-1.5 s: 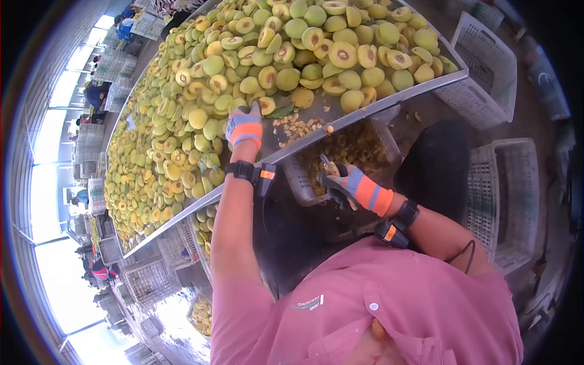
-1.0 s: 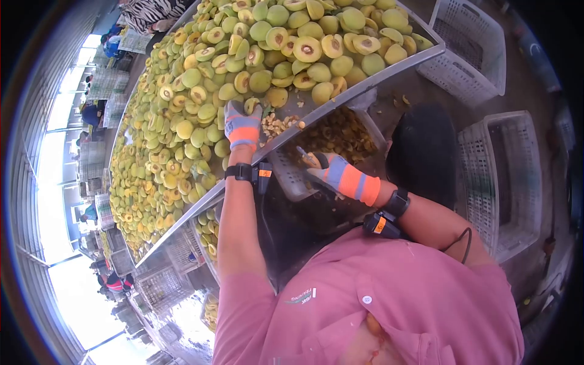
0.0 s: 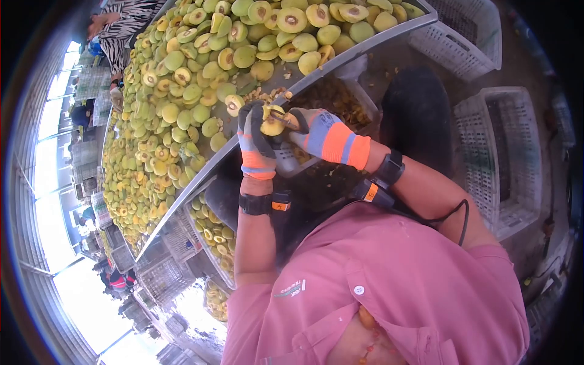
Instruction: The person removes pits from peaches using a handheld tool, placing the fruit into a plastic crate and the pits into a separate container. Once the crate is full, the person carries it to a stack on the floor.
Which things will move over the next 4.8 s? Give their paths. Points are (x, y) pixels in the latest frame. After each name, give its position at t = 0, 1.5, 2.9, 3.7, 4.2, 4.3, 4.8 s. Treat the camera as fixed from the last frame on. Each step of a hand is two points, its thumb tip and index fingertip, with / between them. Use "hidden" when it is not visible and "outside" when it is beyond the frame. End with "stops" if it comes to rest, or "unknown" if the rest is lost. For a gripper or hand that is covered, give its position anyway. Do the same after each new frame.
wooden-handled pitting tool: (287, 120) (296, 124) (298, 142) (301, 136) (294, 151) (295, 150) (296, 135)
peach half: (272, 120) (285, 125) (290, 130) (240, 167) hidden hidden hidden
peach half: (234, 105) (234, 105) (234, 105) (234, 105) (234, 105) (234, 105) (225, 93)
left hand: (255, 110)/(265, 104) (266, 103)/(285, 106) (281, 112)/(289, 117) (243, 161)/(226, 149) (187, 219)/(182, 218) (194, 169)/(190, 166) (237, 93)/(218, 91)
right hand: (290, 135)/(287, 122) (302, 137)/(301, 128) (302, 161)/(299, 163) (296, 152)/(299, 151) (293, 166)/(293, 162) (295, 164)/(295, 161) (298, 149)/(295, 145)

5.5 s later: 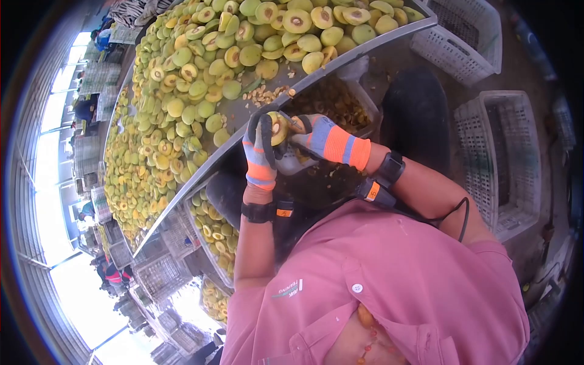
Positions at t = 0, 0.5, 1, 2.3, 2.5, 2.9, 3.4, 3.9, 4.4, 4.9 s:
wooden-handled pitting tool: (296, 125) (294, 132) (297, 145) (297, 168) (299, 143) (303, 134) (298, 140) (301, 128) (292, 125) (300, 128)
peach half: (276, 128) (280, 129) (272, 140) (286, 148) (258, 156) (202, 221) hidden hidden hidden hidden
peach half: hidden hidden hidden hidden hidden hidden hidden (231, 89) (256, 119) (191, 148)
left hand: (286, 131)/(274, 113) (260, 121)/(272, 115) (280, 131)/(282, 124) (262, 136)/(290, 131) (233, 151)/(260, 142) (195, 221)/(195, 213) (186, 165)/(182, 159) (237, 85)/(229, 85) (256, 113)/(255, 105) (198, 149)/(188, 145)
right hand: (291, 139)/(289, 135) (291, 148)/(290, 145) (304, 175)/(302, 169) (306, 172)/(305, 185) (299, 163)/(298, 163) (292, 146)/(301, 153) (291, 154)/(300, 158) (296, 143)/(301, 147) (287, 141)/(288, 141) (296, 144)/(297, 143)

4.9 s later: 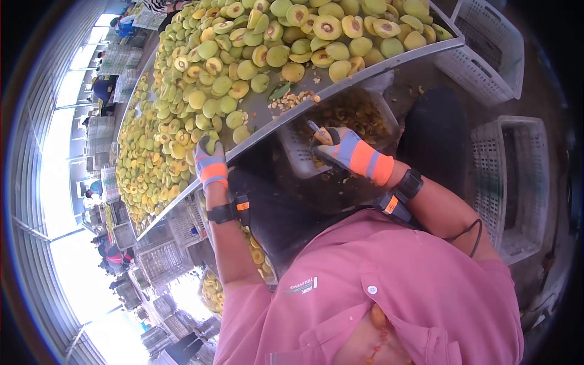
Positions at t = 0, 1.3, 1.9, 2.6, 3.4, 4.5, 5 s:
wooden-handled pitting tool: (322, 136) (320, 137) (312, 133) (298, 152) (301, 173) (304, 162) (305, 169)
peach half: hidden hidden (290, 138) (275, 153) hidden (291, 167) (289, 167)
left hand: (217, 144)/(207, 138) (245, 100)/(239, 90) (282, 154)/(289, 131) (262, 146)/(264, 136) (269, 148)/(278, 149) (276, 152)/(282, 151) (283, 161)/(283, 156)
right hand: (317, 151)/(317, 150) (313, 149)/(313, 149) (305, 137)/(308, 146) (294, 167)/(290, 161) (300, 185)/(297, 179) (299, 176)/(301, 171) (293, 183)/(295, 180)

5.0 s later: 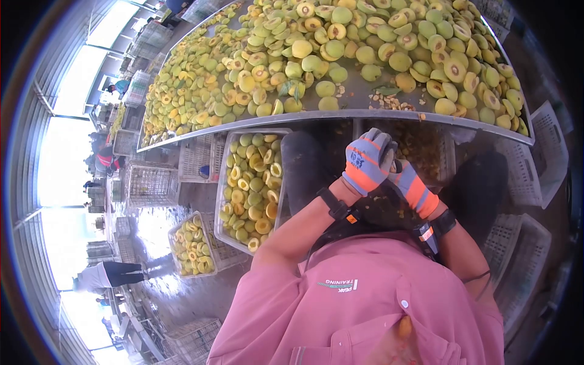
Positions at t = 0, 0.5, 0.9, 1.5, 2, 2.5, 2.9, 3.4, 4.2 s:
wooden-handled pitting tool: (393, 166) (391, 173) (396, 167) (383, 162) (388, 166) (394, 170) (390, 175) (381, 175) (374, 167)
peach half: (387, 156) (388, 155) (389, 154) (265, 160) (264, 206) hidden hidden hidden hidden
left hand: (387, 149)/(390, 144) (393, 150)/(392, 157) (390, 134)/(399, 143) (243, 151)/(265, 145) (267, 201)/(265, 196) (217, 235)/(221, 234) (228, 221)/(218, 226) (228, 125)/(224, 121) (220, 105)/(212, 106)
right hand: (377, 173)/(377, 171) (385, 186)/(376, 181) (397, 182)/(386, 184) (373, 171)/(371, 172) (383, 185)/(376, 179) (396, 201)/(381, 184) (390, 195)/(380, 186) (373, 182)/(379, 179) (369, 174)/(370, 171)

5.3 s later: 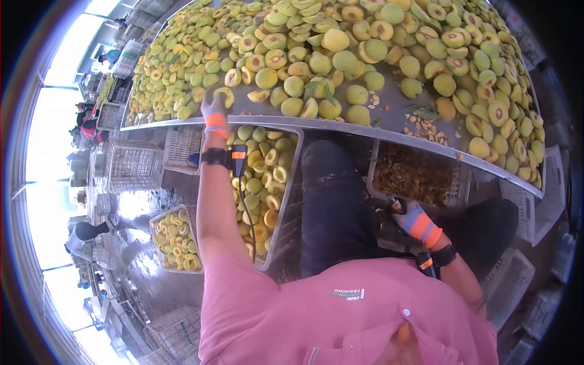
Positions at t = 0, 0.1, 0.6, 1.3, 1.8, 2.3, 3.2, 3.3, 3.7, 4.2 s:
wooden-handled pitting tool: (396, 204) (396, 202) (416, 191) (411, 205) (407, 202) (414, 206) (432, 197) stops
peach half: (224, 98) (229, 102) (354, 158) hidden hidden hidden hidden hidden hidden hidden
peach half: (309, 109) (309, 109) (309, 109) (309, 109) (309, 109) (316, 97) (413, 185) (417, 186) (416, 181) hidden
left hand: (230, 93)/(229, 87) (220, 99)/(225, 91) (358, 155)/(356, 135) (229, 190)/(222, 184) (328, 111)/(303, 95) (331, 102)/(311, 76) (437, 187)/(437, 177) (440, 182)/(440, 178) (431, 182)/(436, 181) (434, 175)/(435, 178)
right hand: (393, 211)/(394, 206) (394, 211)/(394, 207) (406, 202)/(402, 194) (403, 217)/(403, 213) (401, 214)/(401, 206) (409, 218)/(407, 210) (428, 207)/(426, 201) (427, 206)/(426, 203) (422, 210)/(421, 203) (423, 206)/(423, 198)

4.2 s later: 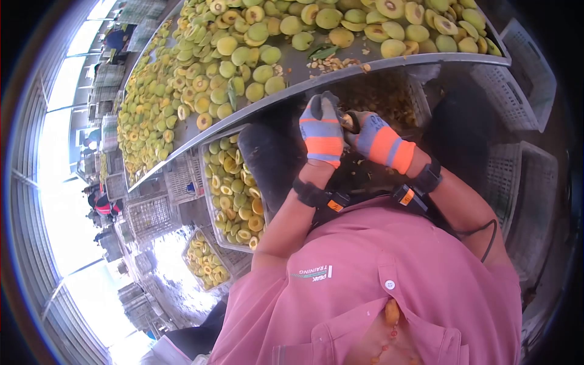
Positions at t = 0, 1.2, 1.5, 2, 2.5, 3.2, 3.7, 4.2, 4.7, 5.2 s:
wooden-handled pitting tool: (347, 120) (348, 116) (348, 118) (348, 127) (356, 140) (352, 158) (368, 117) (347, 110) (353, 108) (349, 119)
peach half: hidden (330, 113) (334, 111) hidden hidden hidden (354, 100) (324, 106) (312, 130) hidden
left hand: (327, 98)/(335, 100) (330, 100)/(330, 94) (327, 103)/(331, 90) (339, 105)/(346, 101) (350, 125)/(355, 121) (339, 142)/(348, 132) (341, 84)/(355, 88) (321, 104)/(323, 92) (302, 121)/(310, 113) (228, 102)/(216, 99)
right hand: (343, 132)/(343, 124) (342, 127)/(341, 124) (343, 132)/(345, 130) (342, 139)/(341, 136) (355, 160)/(352, 158) (348, 178)/(333, 165) (371, 133)/(358, 139) (334, 122)/(338, 108) (343, 126)/(342, 126) (347, 132)/(345, 126)

